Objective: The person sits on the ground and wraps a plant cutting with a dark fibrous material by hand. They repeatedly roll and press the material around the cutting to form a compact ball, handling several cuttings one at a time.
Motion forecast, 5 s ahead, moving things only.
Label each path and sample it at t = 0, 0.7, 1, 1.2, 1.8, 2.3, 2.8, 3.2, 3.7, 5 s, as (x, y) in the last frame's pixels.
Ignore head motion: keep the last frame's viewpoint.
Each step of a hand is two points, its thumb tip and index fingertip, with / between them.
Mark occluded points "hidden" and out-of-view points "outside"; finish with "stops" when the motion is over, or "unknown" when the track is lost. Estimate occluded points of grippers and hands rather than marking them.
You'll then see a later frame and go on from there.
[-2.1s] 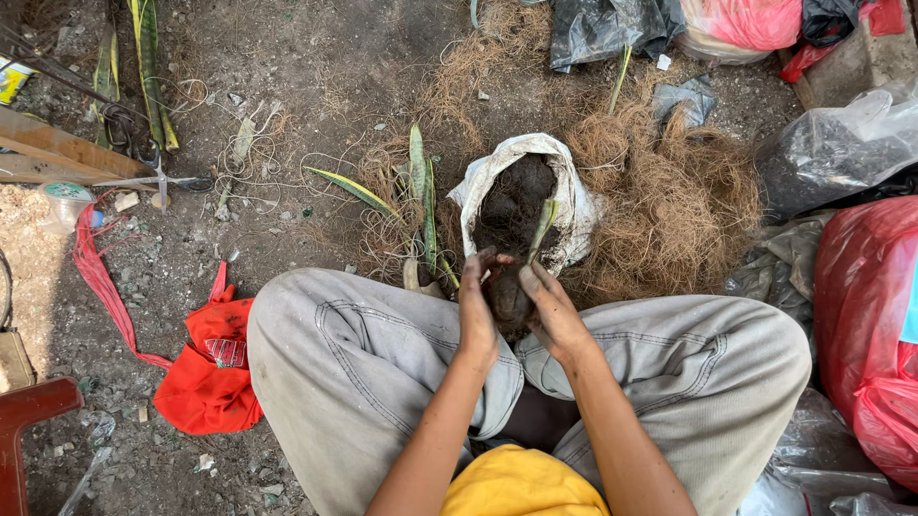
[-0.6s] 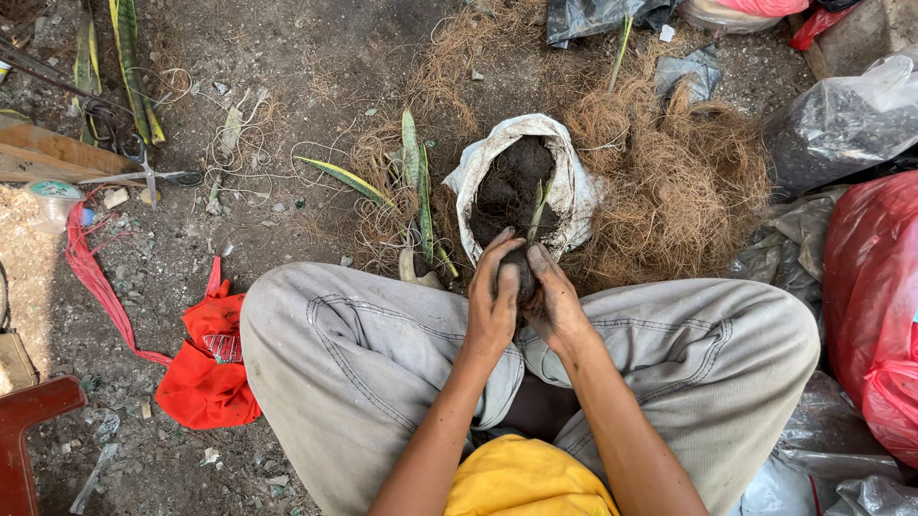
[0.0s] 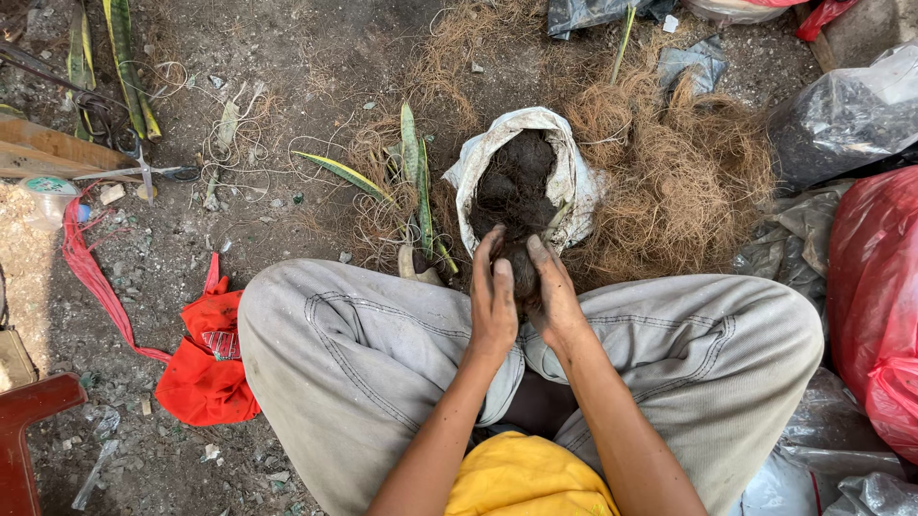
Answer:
dark fibre ball with plant cutting: (518, 269) (523, 274) (525, 267) (524, 276) (535, 269) (523, 276) (529, 279) (533, 287) (525, 280) (527, 288)
left hand: (498, 261)/(496, 231) (498, 261)/(504, 233) (514, 276)/(501, 225) (515, 269)/(520, 243) (531, 279)/(514, 235) (511, 272)/(514, 243) (534, 286)/(536, 246) (504, 270)/(500, 229) (514, 279)/(511, 238) (513, 278)/(515, 247)
right hand: (538, 243)/(520, 236) (545, 244)/(518, 246) (549, 244)/(519, 246) (533, 247)/(510, 244) (551, 247)/(528, 243) (541, 257)/(519, 252) (540, 255)/(521, 259) (546, 248)/(523, 255) (529, 263)/(506, 266) (529, 264)/(518, 270)

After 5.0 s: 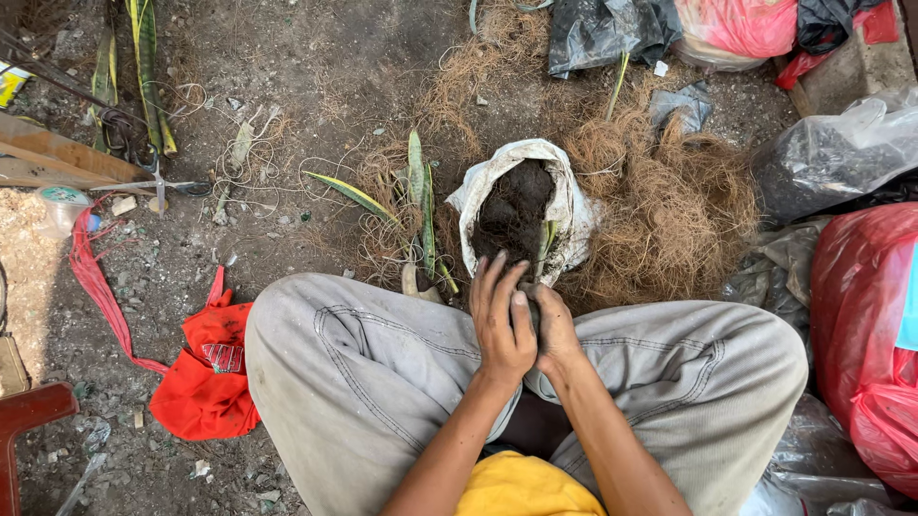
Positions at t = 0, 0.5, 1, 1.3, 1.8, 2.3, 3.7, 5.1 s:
dark fibre ball with plant cutting: (531, 305) (526, 309) (514, 314) (520, 313) (507, 319) (511, 326) (550, 298) (506, 316)
left hand: (518, 295)/(521, 265) (488, 271)/(504, 260) (491, 271)/(504, 261) (495, 291)/(492, 267) (501, 327)/(492, 284) (487, 264)/(492, 260) (514, 290)/(508, 261) (478, 274)/(496, 259)
right hand: (532, 282)/(521, 288) (543, 272)/(520, 277) (534, 291)/(507, 295) (531, 289)/(511, 287) (506, 311)/(494, 308) (512, 307)/(504, 307) (571, 266)/(552, 272) (532, 283)/(505, 286)

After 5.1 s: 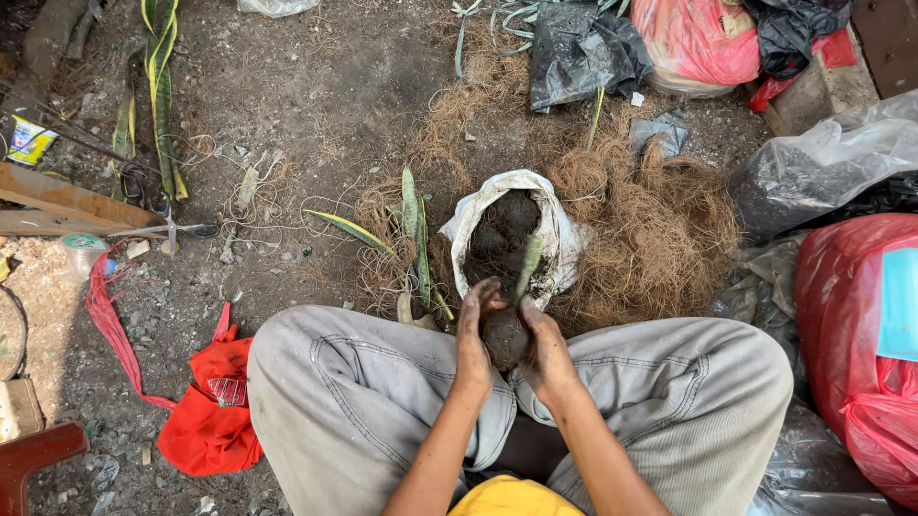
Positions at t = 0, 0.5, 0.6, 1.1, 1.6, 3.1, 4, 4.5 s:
dark fibre ball with plant cutting: (503, 335) (511, 325) (506, 327) (515, 326) (515, 333) (501, 314) (481, 311) (489, 313)
left hand: (475, 296)/(492, 281) (496, 300)/(492, 281) (478, 292)/(490, 281) (515, 316)/(507, 289) (488, 303)/(480, 284) (477, 294)/(483, 286) (469, 288)/(469, 284) (478, 295)/(462, 287)
right hand: (527, 302)/(501, 307) (519, 307)/(508, 304) (522, 306)/(503, 307) (521, 306)/(508, 304) (523, 304)/(507, 308) (512, 298)/(499, 284) (549, 261)/(546, 254) (506, 296)/(510, 271)

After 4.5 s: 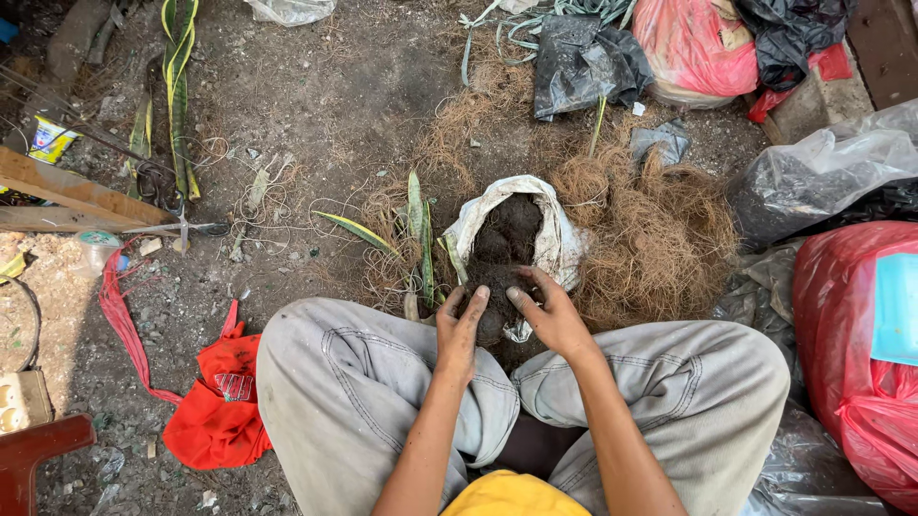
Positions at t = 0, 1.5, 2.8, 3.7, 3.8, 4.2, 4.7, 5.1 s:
dark fibre ball with plant cutting: (492, 310) (492, 317) (499, 324) (500, 324) (500, 324) (468, 312) (482, 311) (493, 317)
left hand: (482, 292)/(466, 285) (483, 289)/(482, 288) (487, 294)/(495, 284) (481, 293)/(491, 288) (481, 294)/(492, 287) (445, 287)/(456, 285) (465, 282)/(472, 276) (489, 288)/(493, 283)
right hand: (509, 292)/(514, 269) (507, 307)/(519, 276) (531, 292)/(525, 281) (546, 287)/(535, 270) (549, 285)/(537, 267) (581, 262)/(569, 264) (539, 260)/(536, 248) (511, 287)/(519, 275)

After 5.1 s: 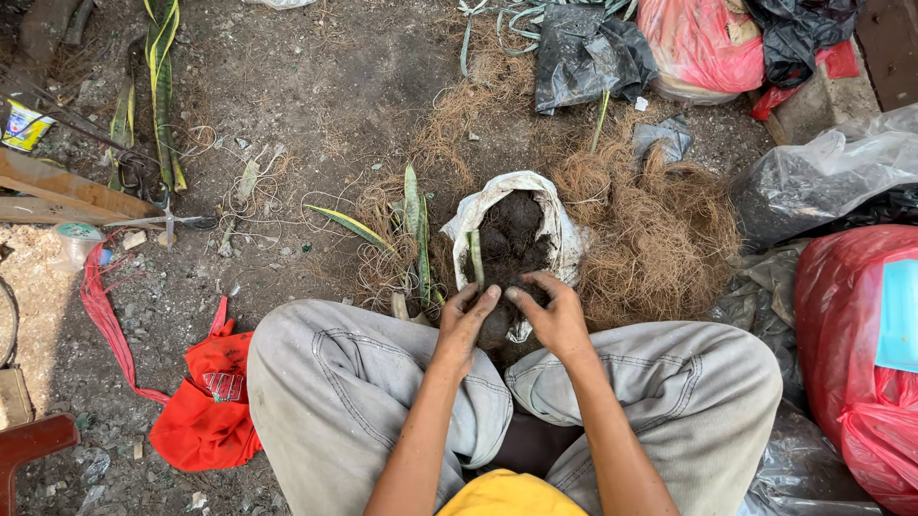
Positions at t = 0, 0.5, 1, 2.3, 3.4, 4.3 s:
dark fibre ball with plant cutting: (493, 321) (490, 296) (499, 320) (511, 316) (520, 329) (522, 335)
left hand: (490, 292)/(493, 286) (475, 282)/(471, 264) (476, 284)/(483, 277) (485, 293)/(475, 266) (492, 295)/(492, 264) (532, 318)/(526, 285)
right hand: (513, 291)/(521, 279) (539, 289)/(536, 269) (500, 307)/(502, 290) (528, 294)/(513, 282) (533, 295)/(511, 292) (532, 305)/(514, 304)

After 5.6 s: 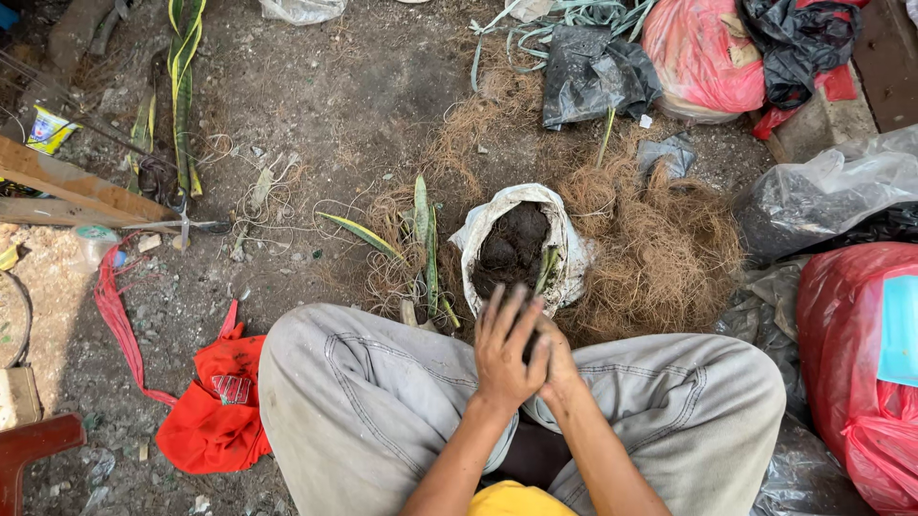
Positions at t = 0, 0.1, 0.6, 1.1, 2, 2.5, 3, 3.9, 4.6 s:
dark fibre ball with plant cutting: (531, 344) (530, 345) (536, 335) (522, 335) (526, 330) (525, 338) (511, 326) (521, 330) (535, 334)
left hand: (527, 331)/(524, 295) (532, 330)/(535, 300) (516, 315)/(505, 281) (494, 299)/(500, 273) (535, 327)/(534, 294) (486, 303)/(487, 281) (484, 299)/(491, 276) (509, 304)/(523, 303) (529, 312)/(540, 306)

